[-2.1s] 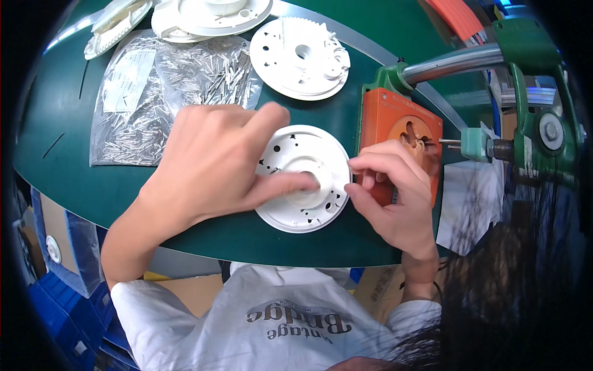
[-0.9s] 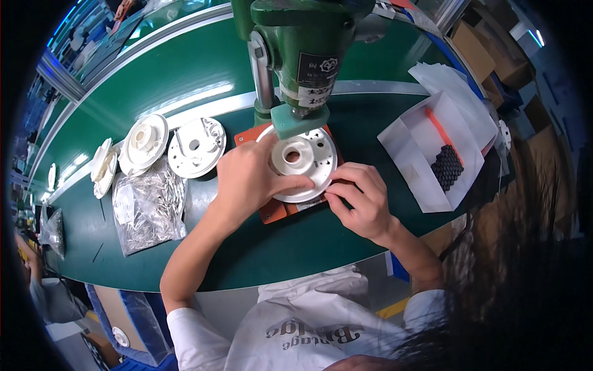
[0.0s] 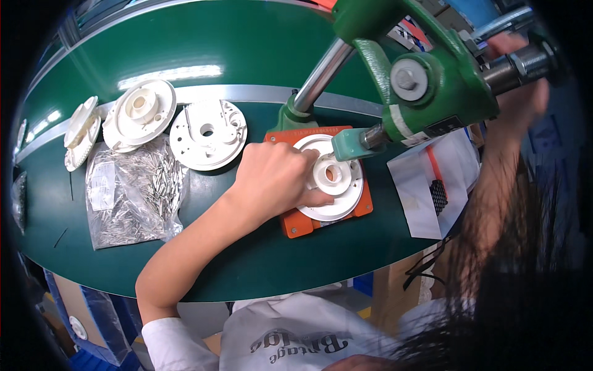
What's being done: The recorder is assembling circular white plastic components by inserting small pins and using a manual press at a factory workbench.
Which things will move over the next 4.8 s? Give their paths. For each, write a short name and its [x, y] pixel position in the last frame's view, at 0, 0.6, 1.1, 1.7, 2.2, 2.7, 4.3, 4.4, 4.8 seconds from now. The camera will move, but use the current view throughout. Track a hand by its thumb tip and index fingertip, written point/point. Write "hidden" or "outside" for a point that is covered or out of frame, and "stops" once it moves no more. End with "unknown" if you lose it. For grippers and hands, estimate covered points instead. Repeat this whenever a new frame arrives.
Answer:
white plastic disc: [327, 178] [332, 179] [334, 179] [306, 174] [252, 252] [225, 228] [230, 46] [220, 53] [201, 55]
press lever with red knob: hidden [429, 181] [542, 163] [442, 2] stops
small black plug: hidden hidden hidden hidden hidden hidden hidden [230, 35] [215, 36]
left hand: [323, 201]/[303, 166] [331, 203]/[311, 168] [322, 208]/[308, 158] [302, 193]/[293, 153] [281, 274]/[272, 211] [221, 253]/[211, 212] [236, 56]/[202, 43] [230, 63]/[196, 56] [156, 132]/[140, 87]
right hand: [524, 64]/[513, 41] [461, 165]/[486, 151] [555, 197]/[522, 122] [446, 157]/[446, 156] [426, 184]/[427, 178] [451, 169]/[451, 160] unknown

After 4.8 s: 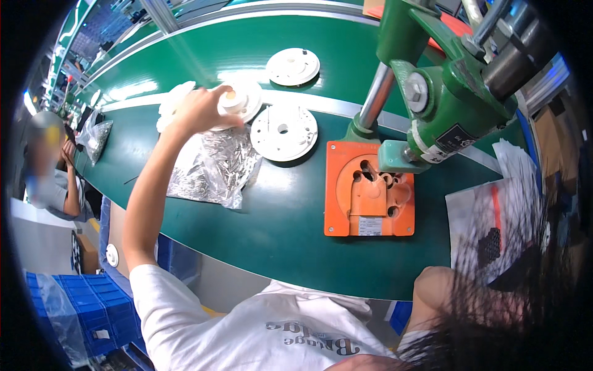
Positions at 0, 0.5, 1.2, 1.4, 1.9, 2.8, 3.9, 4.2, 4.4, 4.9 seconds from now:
white plastic disc: [233, 99] [229, 105] [287, 216] stops
small metal pin: hidden hidden hidden hidden [293, 182] [298, 198] hidden hidden hidden hidden
left hand: [241, 123]/[231, 85] [237, 138]/[226, 100] [233, 138]/[299, 138] [240, 148]/[298, 140] [284, 196]/[291, 158] [286, 193]/[281, 186] [235, 163]/[234, 162] [238, 157]/[238, 154] [239, 157]/[238, 155] [273, 186]/[277, 187]

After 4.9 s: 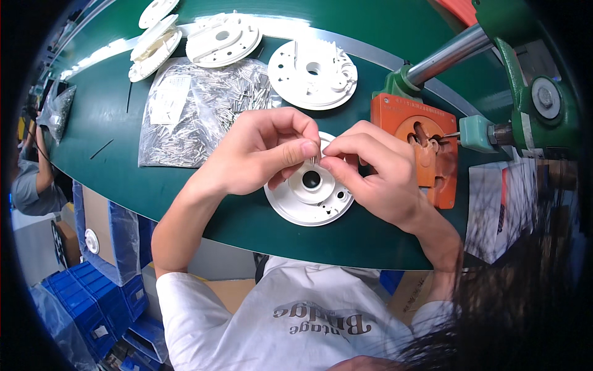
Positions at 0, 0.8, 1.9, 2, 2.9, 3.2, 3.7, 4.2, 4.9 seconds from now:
white plastic disc: [310, 180] [310, 180] [314, 179] [316, 181] [321, 174] [326, 173] [396, 171] [415, 155] [415, 157]
small metal pin: [314, 158] [331, 148] [330, 171] [334, 171] hidden hidden hidden hidden hidden
left hand: [313, 146]/[314, 146] [322, 149]/[325, 146] [297, 143]/[284, 134] [300, 146]/[285, 136] [306, 163]/[286, 127] [312, 205]/[316, 146] [383, 197]/[383, 143] [408, 180]/[384, 139] [409, 178]/[399, 123]
right hand: [325, 163]/[329, 152] [334, 161]/[336, 149] [346, 179]/[343, 173] [346, 179]/[342, 172] [347, 165]/[341, 153] [374, 190]/[371, 180] [407, 228]/[417, 215] [489, 181]/[492, 172] unknown

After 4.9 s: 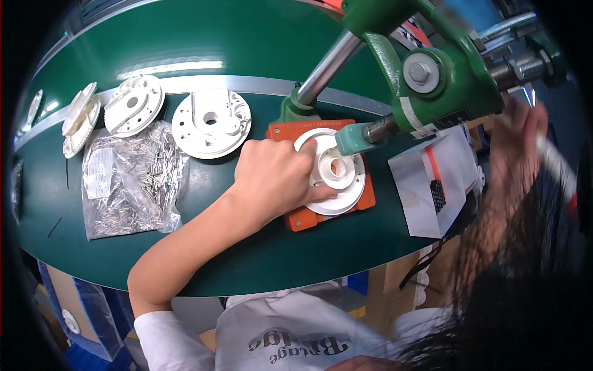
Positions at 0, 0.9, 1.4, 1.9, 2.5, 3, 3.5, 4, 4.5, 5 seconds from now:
white plastic disc: [329, 172] [328, 168] [310, 166] [298, 164] [309, 185] [251, 237] [241, 213] [257, 210] [248, 209] [225, 51]
press lever with red knob: [556, 167] [421, 164] [461, 52] [452, 11] stops
small black plug: hidden hidden hidden hidden hidden hidden hidden [296, 204] [285, 202] [241, 30]
left hand: [329, 193]/[306, 145] [326, 192]/[299, 151] [316, 194]/[304, 138] [315, 185]/[304, 136] [322, 208]/[320, 163] [254, 266]/[256, 213] [232, 242]/[226, 198] [240, 240]/[223, 202] [236, 240]/[219, 200] [237, 61]/[200, 56]
right hand: [534, 129]/[530, 116] [433, 162]/[447, 103] [501, 33]/[472, 15] [433, 177]/[434, 172] [433, 175]/[431, 172] [442, 182]/[443, 178] [343, 258]/[332, 252] [286, 219]/[279, 206] [277, 214]/[278, 201] [255, 265]/[241, 265]

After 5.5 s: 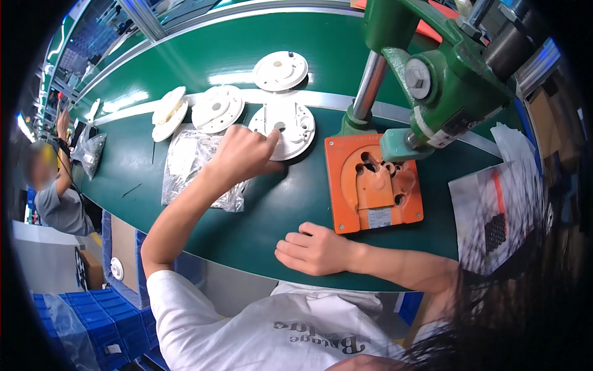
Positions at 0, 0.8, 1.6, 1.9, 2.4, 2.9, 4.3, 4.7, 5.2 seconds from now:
white plastic disc: [283, 130] [291, 199] [291, 199] [291, 199] [291, 197] [294, 208] stops
small metal pin: hidden hidden hidden [287, 181] [316, 167] [310, 197] hidden hidden hidden
left hand: [277, 169]/[270, 135] [222, 144]/[286, 133] [282, 193]/[283, 182] [284, 187]/[277, 179] [286, 187]/[283, 170] [289, 206]/[296, 191] [271, 187]/[278, 141] [291, 227]/[273, 146] [253, 172]/[290, 146]
right hand: [293, 256]/[282, 253] [276, 195]/[267, 182] [293, 191]/[294, 187] [287, 181]/[286, 175] [319, 165]/[323, 163] [317, 194]/[316, 191] [300, 198]/[295, 183] [275, 206]/[272, 192] [294, 181]/[294, 174]

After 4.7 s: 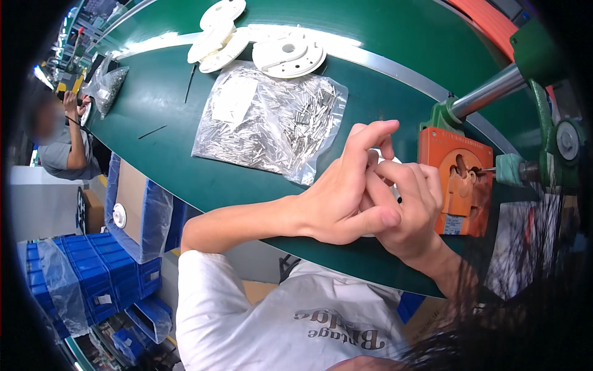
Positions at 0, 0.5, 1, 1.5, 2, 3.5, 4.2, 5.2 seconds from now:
white plastic disc: [385, 190] [385, 190] [385, 190] [385, 190] [367, 189] [364, 184] [470, 197] [463, 189]
small metal pin: hidden [382, 157] [387, 169] [384, 173] [382, 177] hidden hidden hidden
left hand: [395, 224]/[386, 117] [367, 144]/[396, 123] [378, 173]/[384, 158] [337, 133]/[332, 120] [355, 206]/[373, 165] [353, 202]/[383, 166] [444, 201]/[462, 159] [449, 202]/[456, 162]
right hand: [365, 188]/[368, 171] [391, 163]/[397, 157] [391, 172]/[392, 165] [406, 173]/[407, 169] [396, 189]/[393, 181] [430, 204]/[428, 192] [469, 243]/[479, 231] unknown

